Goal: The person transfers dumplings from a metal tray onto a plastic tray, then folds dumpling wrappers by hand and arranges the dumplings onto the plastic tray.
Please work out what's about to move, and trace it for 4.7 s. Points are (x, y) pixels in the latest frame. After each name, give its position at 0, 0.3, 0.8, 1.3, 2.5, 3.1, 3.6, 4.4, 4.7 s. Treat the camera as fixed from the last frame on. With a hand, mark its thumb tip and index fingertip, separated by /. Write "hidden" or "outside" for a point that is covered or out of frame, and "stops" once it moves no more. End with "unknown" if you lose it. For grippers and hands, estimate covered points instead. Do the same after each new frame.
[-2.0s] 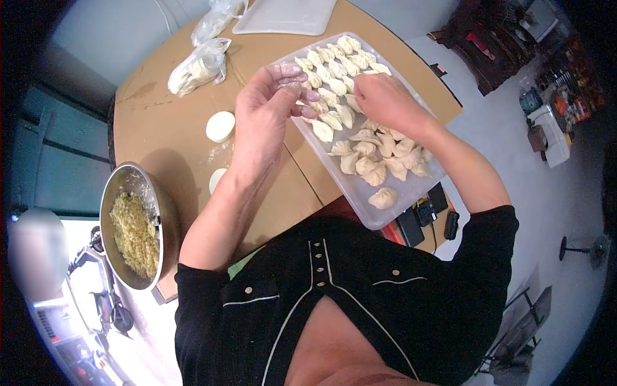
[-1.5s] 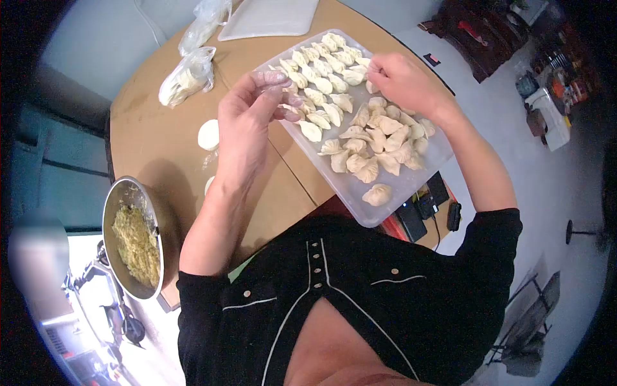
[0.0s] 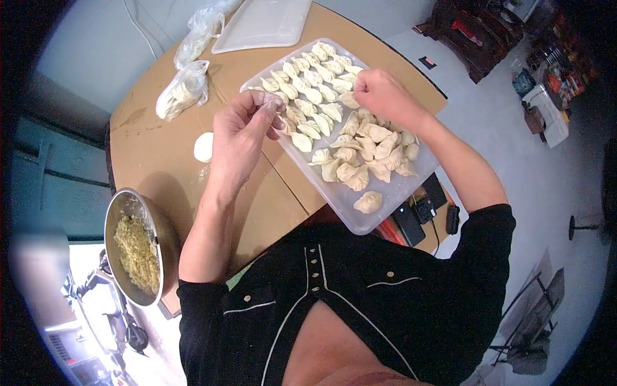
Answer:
beige folded dumpling: hidden hidden hidden (379, 101) (379, 101) (380, 101) (374, 94) (358, 94) (357, 94)
right hand: (359, 92)/(363, 94) (356, 92)/(360, 94) (356, 94)/(363, 97) (374, 83)/(379, 86) (389, 79)/(397, 85) (389, 97)/(378, 91) (381, 89)/(387, 90) (365, 90)/(369, 91) (365, 92)/(371, 93)

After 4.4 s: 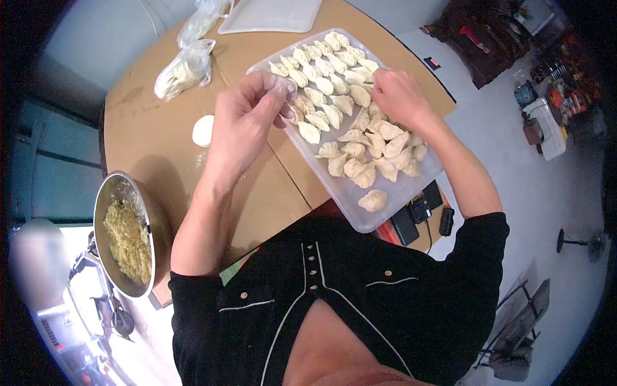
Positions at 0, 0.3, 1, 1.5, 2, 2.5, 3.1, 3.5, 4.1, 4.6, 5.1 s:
beige folded dumpling: (409, 111) (409, 111) (409, 111) (406, 111) (401, 103) (397, 100) (394, 100) (392, 91) (384, 85) (379, 86) (381, 90)
left hand: (284, 86)/(293, 95) (278, 85)/(288, 93) (281, 83)/(290, 92) (278, 83)/(288, 90) (279, 93)/(289, 92) (295, 135)/(314, 117) (328, 102)/(349, 91) (359, 91)/(366, 88) (357, 93)/(360, 93) (355, 90)/(358, 87) (363, 118)/(357, 113)
right hand: (379, 86)/(383, 88) (379, 88)/(385, 90) (409, 86)/(412, 88) (415, 112)/(417, 107) (412, 100)/(412, 98) (401, 94)/(408, 92) (399, 94)/(407, 100) (403, 88)/(403, 92) (396, 90)/(396, 88) (386, 92)/(387, 91) (405, 105)/(408, 106)

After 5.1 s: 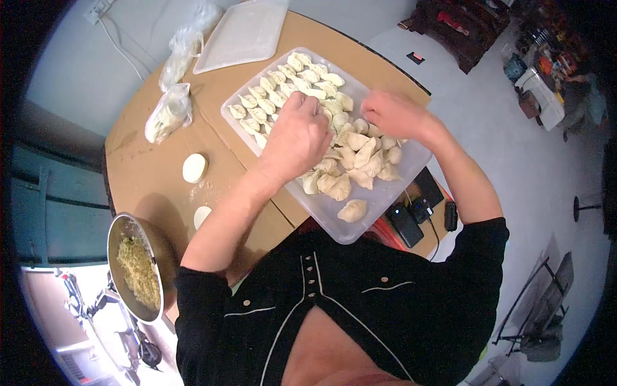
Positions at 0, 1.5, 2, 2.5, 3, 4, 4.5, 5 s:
pale folded dumpling: hidden (328, 92) (353, 82) (350, 90) stops
left hand: (323, 133)/(317, 130) (310, 109)/(321, 105) (257, 96)/(266, 91) (253, 107)/(262, 100) (256, 133)/(260, 136) (312, 157)/(310, 154) (323, 157)/(319, 154) (330, 163)/(321, 153)
right hand: (370, 110)/(375, 110) (334, 104)/(342, 102) (357, 84)/(364, 81) (348, 90)/(353, 88) (353, 93)/(354, 81) (349, 146)/(354, 136) (355, 186)/(351, 174) (349, 195)/(347, 180)

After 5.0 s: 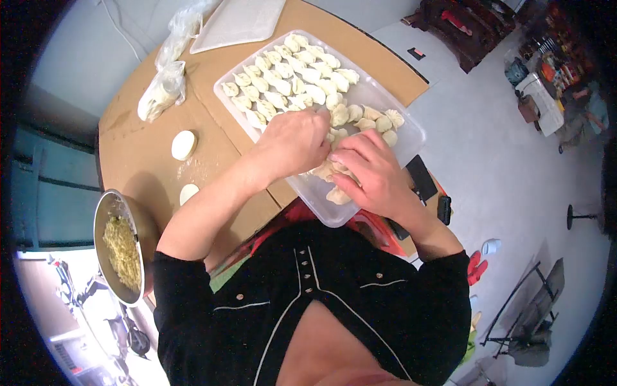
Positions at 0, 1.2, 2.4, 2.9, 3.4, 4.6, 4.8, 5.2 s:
small folded dumpling: (354, 113) (364, 104) (361, 88) hidden hidden hidden hidden hidden
plump pleated dumpling: (338, 115) (338, 115) (338, 115) (338, 115) (339, 117) (326, 113) (334, 101) (349, 104)
left hand: (320, 141)/(312, 131) (275, 97)/(279, 85) (246, 89)/(253, 83) (261, 97)/(267, 98) (294, 132)/(295, 129) (307, 146)/(304, 138) (308, 148)/(304, 141) (313, 139)/(306, 135)
right hand: (338, 175)/(337, 157) (369, 97)/(368, 94) (366, 89)/(375, 90) (346, 102)/(341, 98) (346, 117)/(344, 110) (334, 112)/(339, 104) (343, 99)/(349, 94) (356, 94)/(364, 93)

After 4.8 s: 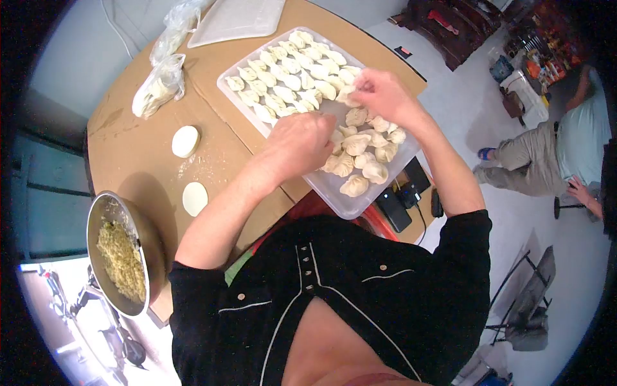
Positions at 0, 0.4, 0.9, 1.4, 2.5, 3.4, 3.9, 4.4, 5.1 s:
plump pleated dumpling: (347, 96) (363, 100) (362, 98) (367, 75) (348, 78) (348, 78) (348, 78) (348, 78) hidden
large crescent dumpling: hidden hidden (335, 112) (329, 101) (308, 74) (317, 96) (329, 127) (291, 92) (286, 111)
left hand: (324, 142)/(319, 135) (328, 133)/(321, 129) (326, 105)/(331, 112) (328, 105)/(326, 99) (297, 86)/(295, 70) outside/(385, 336) (295, 171)/(299, 115) (276, 101)/(280, 85) (270, 115)/(271, 104)
right hand: (353, 96)/(358, 91) (365, 91)/(372, 90) (368, 98)/(371, 93) (376, 74)/(383, 77) (358, 95)/(367, 88) (300, 148)/(309, 138) (297, 149)/(304, 139) (312, 147)/(323, 134) (316, 140)/(325, 136)

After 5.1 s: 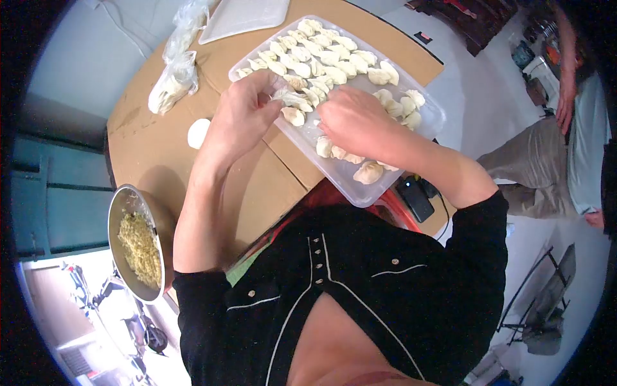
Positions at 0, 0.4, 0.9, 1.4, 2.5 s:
large crescent dumpling: (292, 98) (293, 102) (311, 111) (320, 124) (321, 129)
pale pleated dumpling: (319, 124) (345, 102) (364, 71) (369, 74) (376, 76)
left hand: (275, 103)/(277, 92) (272, 107)/(273, 93) (295, 117)/(303, 102) (305, 123)/(314, 112) (304, 132)/(309, 126)
right hand: (327, 126)/(336, 121) (350, 92)/(359, 90) (372, 68)/(375, 68) (373, 66)/(379, 65) (327, 110)/(332, 109)

